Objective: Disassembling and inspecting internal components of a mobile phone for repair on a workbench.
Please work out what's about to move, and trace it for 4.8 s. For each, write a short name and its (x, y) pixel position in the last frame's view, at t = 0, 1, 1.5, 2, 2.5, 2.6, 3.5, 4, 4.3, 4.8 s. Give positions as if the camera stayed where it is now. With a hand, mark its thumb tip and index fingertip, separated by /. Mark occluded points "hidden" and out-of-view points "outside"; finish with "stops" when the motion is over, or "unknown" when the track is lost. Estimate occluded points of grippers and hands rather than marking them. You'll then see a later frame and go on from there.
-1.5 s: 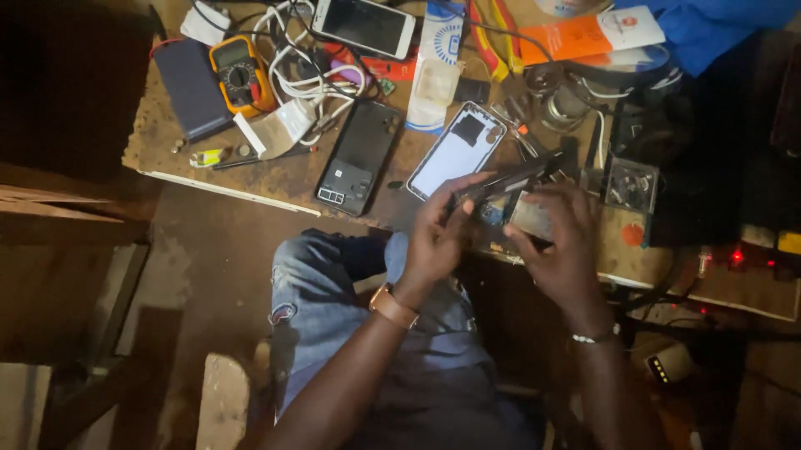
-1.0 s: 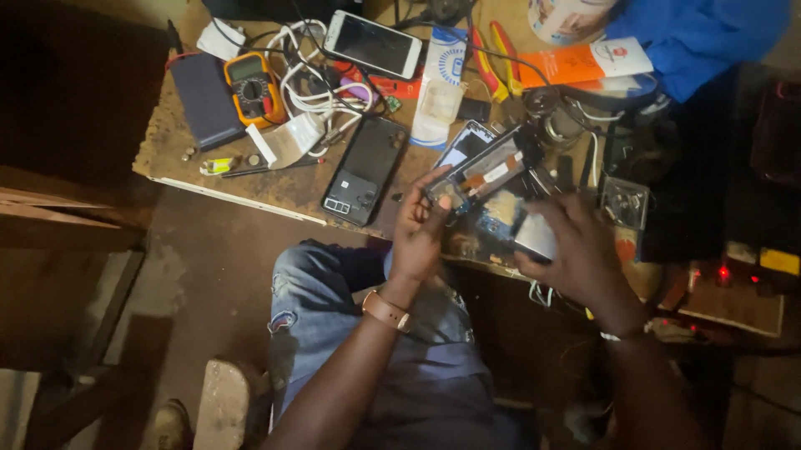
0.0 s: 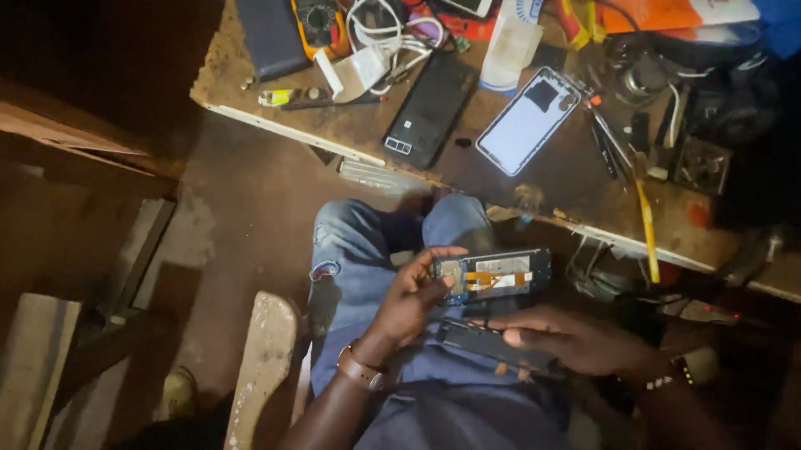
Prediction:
phone screen assembly with orange flex cable: (492, 276) (478, 281) (473, 277) (476, 284) (459, 286) (469, 281) stops
phone midframe with battery and metal plate: (498, 346) (481, 331) (480, 328) (474, 329) (465, 332) (459, 330) stops
left hand: (457, 280)/(464, 254) (446, 276)/(465, 258) (452, 276)/(466, 255) (455, 281)/(466, 268) (454, 291)/(461, 275) (452, 291)/(459, 275) (443, 296)/(459, 274) (443, 295)/(458, 272) (448, 291)/(457, 273) (447, 286)/(458, 273)
right hand: (512, 337)/(486, 324) (473, 306)/(459, 309) (467, 303)/(457, 309) (481, 327)/(472, 311) (459, 302)/(464, 295) (453, 298)/(457, 293) stops

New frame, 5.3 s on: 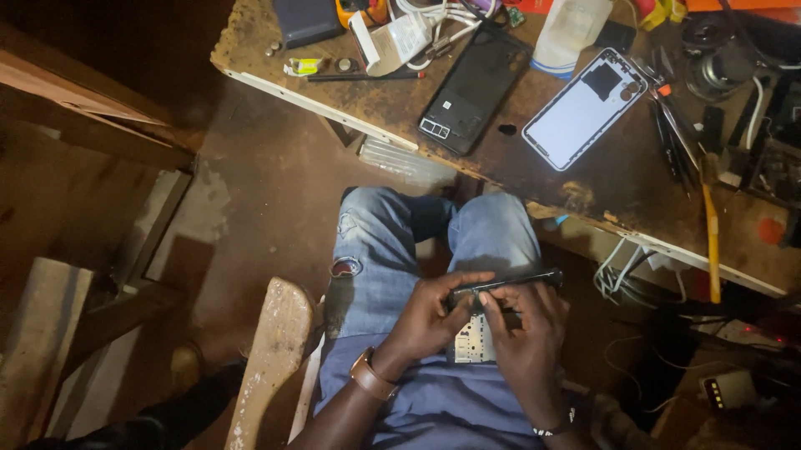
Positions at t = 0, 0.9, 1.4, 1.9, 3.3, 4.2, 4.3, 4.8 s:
phone screen assembly with orange flex cable: (504, 284) (505, 285) (501, 290) (504, 293) (517, 322) (521, 325) (521, 325) (514, 381)
phone midframe with battery and metal plate: (484, 339) (484, 340) (485, 341) (505, 337) (511, 356) (513, 359) (514, 359) (527, 382)
left hand: (477, 298)/(492, 276) (481, 294)/(491, 276) (481, 296)/(492, 278) (481, 292)/(489, 277) (490, 330)/(497, 294) (485, 316)/(496, 287) (487, 317)/(497, 286) (489, 369)/(487, 369)
right hand: (484, 295)/(492, 300) (484, 300)/(497, 290) (483, 296)/(500, 284) (571, 290)/(573, 271) (549, 362)/(561, 332) (562, 386)/(582, 335) (564, 370)/(588, 323) (564, 418)/(562, 386)

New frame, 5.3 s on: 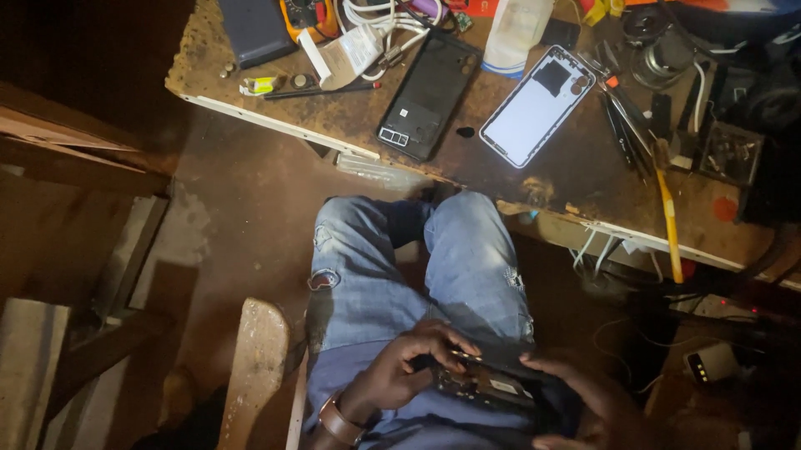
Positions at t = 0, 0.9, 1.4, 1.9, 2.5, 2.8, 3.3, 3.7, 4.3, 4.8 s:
phone screen assembly with orange flex cable: (488, 384) (483, 386) (476, 364) (472, 359) stops
left hand: (447, 363)/(458, 373) (466, 389)/(466, 374) (464, 362)/(467, 357) stops
right hand: (536, 439)/(526, 364) (497, 404)/(496, 387) (499, 374)/(484, 368) (482, 360)/(481, 365) stops

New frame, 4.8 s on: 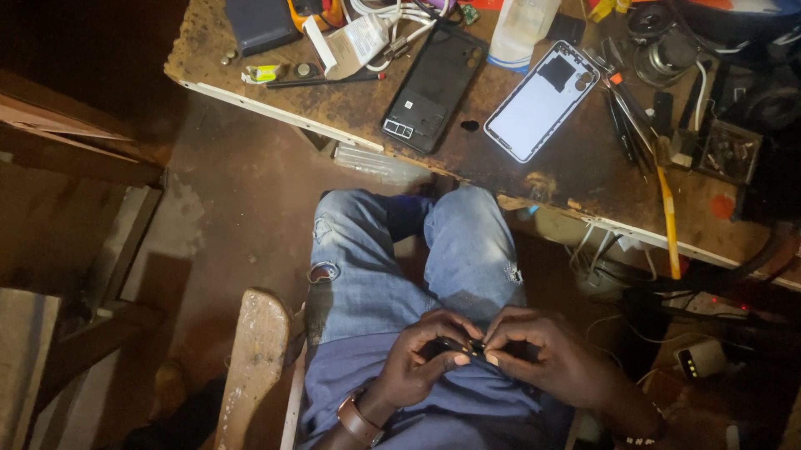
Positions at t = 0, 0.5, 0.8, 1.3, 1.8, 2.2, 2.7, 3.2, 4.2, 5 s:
phone screen assembly with orange flex cable: (473, 354) (473, 353) (472, 353) (473, 353) (473, 353) (472, 353) (480, 357) (485, 367) (486, 385) (486, 375)
phone midframe with battery and metal plate: (509, 350) (509, 349) (509, 349) (509, 349) (509, 349) (509, 349) (505, 350) (504, 355) (496, 344) (517, 317)
left hand: (471, 353)/(471, 350) (470, 353)/(470, 349) (469, 353)/(470, 349) (468, 353)/(470, 349) (469, 354)/(471, 349) (467, 353)/(470, 349) (467, 356)/(468, 351) (459, 368)/(461, 362) (460, 387)/(447, 387) (450, 372)/(445, 365)
right hand: (484, 357)/(482, 361) (484, 357)/(482, 361) (483, 356)/(483, 361) (482, 356)/(485, 361) (483, 356)/(484, 361) (484, 355)/(484, 361) (510, 360)/(491, 339) (514, 366)/(490, 347) (517, 340)/(506, 331) (544, 327)/(540, 309)

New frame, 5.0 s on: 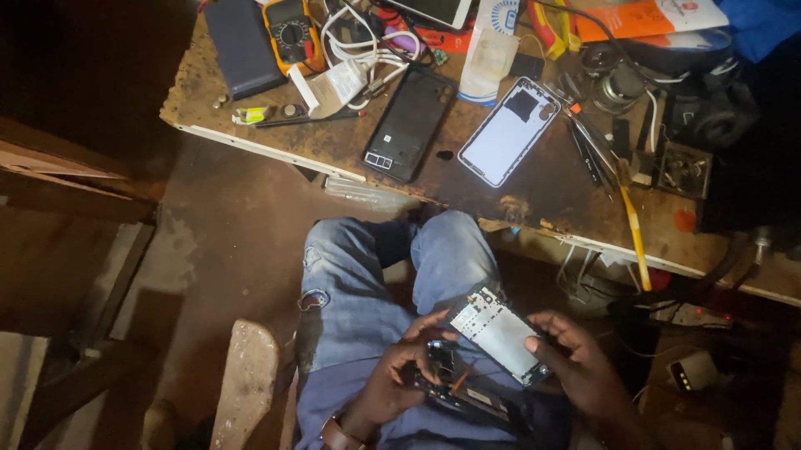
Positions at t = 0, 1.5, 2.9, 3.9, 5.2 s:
phone screen assembly with orange flex cable: (471, 391) hidden (518, 118) (490, 117) (416, 101)
phone midframe with battery and metal plate: (503, 335) (496, 329) (611, 110) (608, 130) (602, 96)
left hand: (436, 390)/(432, 384) (446, 357)/(455, 345) (513, 125)/(532, 95) (482, 118)/(502, 77) (498, 117)/(487, 72)
right hand: (529, 343)/(525, 326) (516, 345)/(517, 334) (617, 130)/(627, 112) (613, 150)/(622, 137) (612, 131)/(615, 113)

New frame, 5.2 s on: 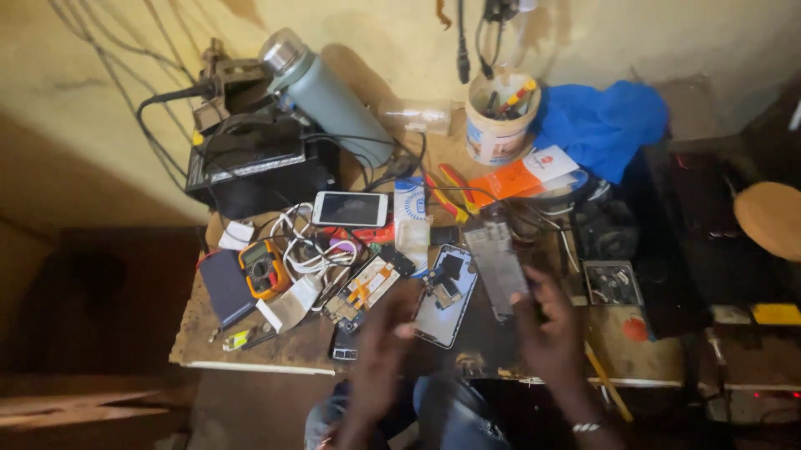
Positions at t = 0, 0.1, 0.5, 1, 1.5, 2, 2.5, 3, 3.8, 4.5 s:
phone midframe with battery and metal plate: (498, 266) (458, 273) (433, 298) (415, 303) (418, 306) (418, 306) (425, 308) (426, 309) (443, 310) (428, 328)
small phone circuit board: (443, 290) (443, 290) (443, 290) (446, 291) (461, 305) (477, 320) (442, 326) (424, 307) (398, 278) (401, 293)
left hand: (405, 325)/(394, 284) (438, 322)/(432, 277) (421, 317)/(435, 294) (389, 317)/(416, 289) (385, 317)/(414, 287) (382, 315)/(423, 291) (386, 311)/(417, 291) (390, 308)/(414, 287) (433, 331)/(449, 309) (416, 309)/(423, 302)
right hand: (513, 296)/(518, 273) (480, 306)/(476, 283) (487, 315)/(478, 295) (454, 303)/(441, 277) (456, 298)/(450, 282) (502, 307)/(506, 292) (475, 322)/(466, 311) (455, 330)/(452, 322) (427, 307)/(431, 298) (427, 305)/(433, 299)

